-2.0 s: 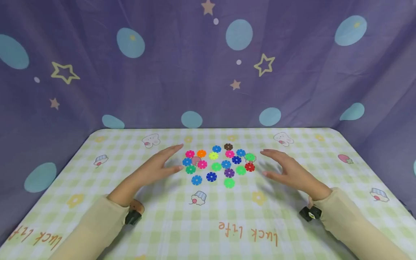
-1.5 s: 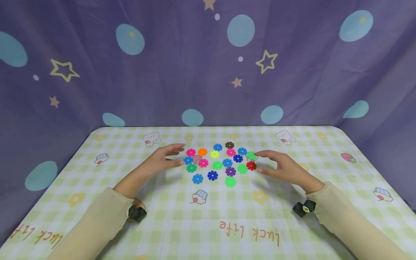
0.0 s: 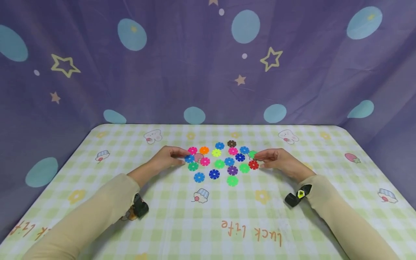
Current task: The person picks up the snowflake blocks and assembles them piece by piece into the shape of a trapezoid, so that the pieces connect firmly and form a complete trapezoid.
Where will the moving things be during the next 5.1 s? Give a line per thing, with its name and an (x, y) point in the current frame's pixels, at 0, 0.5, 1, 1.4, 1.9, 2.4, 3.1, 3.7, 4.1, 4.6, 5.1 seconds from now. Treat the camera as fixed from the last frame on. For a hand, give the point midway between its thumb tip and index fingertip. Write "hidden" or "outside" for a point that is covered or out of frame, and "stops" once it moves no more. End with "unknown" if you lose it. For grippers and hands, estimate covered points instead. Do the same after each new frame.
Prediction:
red snowflake block: (254, 165) (253, 164) (253, 165) (252, 167) (253, 166) (254, 166) (256, 164) (255, 157) (250, 154) (244, 157) (238, 158)
light blue snowflake block: (190, 159) (190, 158) (189, 159) (189, 161) (190, 162) (188, 163) (186, 164) (185, 158) (199, 156) (217, 159) (223, 160)
left hand: (180, 157) (181, 157) (181, 157) (182, 160) (183, 161) (183, 162) (183, 164) (181, 159) (195, 157) (213, 160) (219, 160)
right hand: (251, 161) (249, 162) (247, 163) (246, 164) (244, 166) (245, 167) (248, 161) (249, 156) (244, 153) (239, 156) (233, 157)

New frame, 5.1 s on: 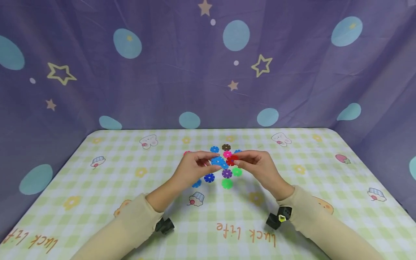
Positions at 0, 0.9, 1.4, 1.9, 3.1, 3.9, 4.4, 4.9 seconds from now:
dark green snowflake block: (190, 174) (190, 174) (190, 174) (190, 174) (190, 174) (188, 174) (194, 164) (206, 156)
left hand: (214, 162) (216, 163) (217, 166) (215, 164) (185, 172) (183, 173) (187, 162) (196, 154)
right hand: (227, 159) (224, 162) (222, 166) (222, 164) (228, 164) (229, 164) (229, 160) (228, 158)

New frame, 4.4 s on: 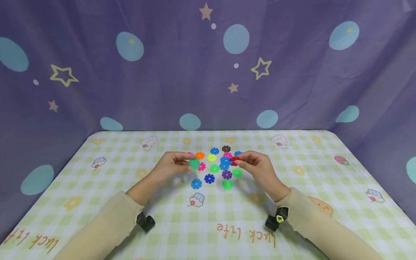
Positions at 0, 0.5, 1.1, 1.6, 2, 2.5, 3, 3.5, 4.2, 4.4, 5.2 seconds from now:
dark green snowflake block: (194, 165) (206, 157) (213, 153) (212, 155) (213, 156) (215, 158) (219, 162) (219, 164) (222, 164) (220, 164) (218, 165)
left hand: (187, 163) (197, 155) (203, 152) (203, 154) (205, 155) (207, 157) (210, 161) (211, 163) (198, 171) (192, 179) (191, 183)
right hand: (229, 160) (228, 159) (229, 156) (227, 157) (226, 156) (221, 157) (218, 163) (218, 165) (220, 165) (219, 165) (216, 165)

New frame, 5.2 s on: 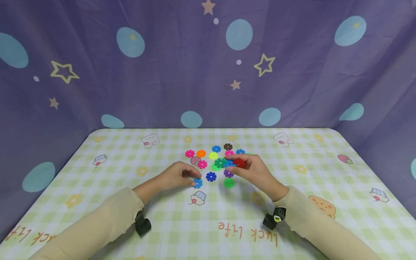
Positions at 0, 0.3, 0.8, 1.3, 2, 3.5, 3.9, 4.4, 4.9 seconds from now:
light blue snowflake block: (198, 183) (197, 184) (196, 183) (194, 182) (196, 179) (212, 166) stops
left hand: (192, 181) (192, 184) (193, 184) (192, 185) (193, 182) (210, 166) stops

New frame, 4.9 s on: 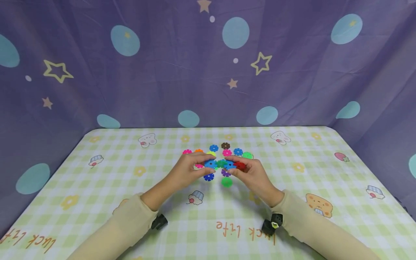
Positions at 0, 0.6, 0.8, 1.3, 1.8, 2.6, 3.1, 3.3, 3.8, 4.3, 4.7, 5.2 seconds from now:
red snowflake block: (240, 166) (240, 166) (239, 164) (240, 165) (242, 168) (247, 164) (246, 164) (246, 165) (248, 163) (250, 161) (249, 161) (246, 172)
dark green snowflake block: (221, 163) (221, 163) (220, 162) (222, 163) (224, 166) (227, 164) (227, 164) (226, 164) (229, 161) stops
light blue snowflake block: (211, 164) (211, 164) (209, 160) (213, 163) (215, 167) (220, 164) (218, 164) (218, 165) (220, 162) stops
dark blue snowflake block: (209, 176) (209, 176) (209, 176) (209, 176) (209, 176) (209, 176) (209, 175) (209, 176) (205, 176) (206, 165) (207, 158) (212, 159)
left hand: (209, 165) (209, 164) (208, 161) (207, 158) (208, 163) (203, 164) (202, 175) (203, 176) (200, 177) (201, 165) (201, 158) (206, 158)
right hand: (218, 164) (219, 163) (217, 161) (217, 164) (219, 168) (222, 165) (221, 165) (222, 165) (224, 163) (227, 160) (226, 161) (221, 163)

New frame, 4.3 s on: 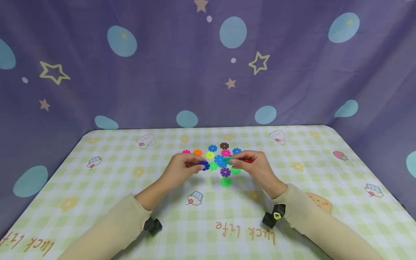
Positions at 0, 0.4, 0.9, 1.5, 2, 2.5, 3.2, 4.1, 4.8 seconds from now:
red snowflake block: (248, 160) (248, 161) (245, 172) (241, 186) (244, 186) (248, 185) (249, 189) (248, 191) (247, 192)
dark green snowflake block: (229, 160) (228, 160) (229, 162) (230, 167) (231, 172) (232, 173) (234, 174) (236, 177) (238, 175)
light blue snowflake block: (220, 160) (219, 160) (220, 163) (221, 169) (222, 170) (225, 173) (226, 173) hidden (233, 167)
dark blue snowflake block: (204, 165) (205, 159) (210, 159) (213, 165) (214, 166) (217, 170) (221, 168) (224, 163) (230, 159)
left hand: (199, 165) (199, 159) (205, 158) (209, 163) (209, 163) (211, 169) (210, 164) (178, 149) (180, 155)
right hand: (226, 160) (224, 161) (219, 163) (213, 170) (212, 170) (217, 175) (219, 174) (222, 167) (224, 160)

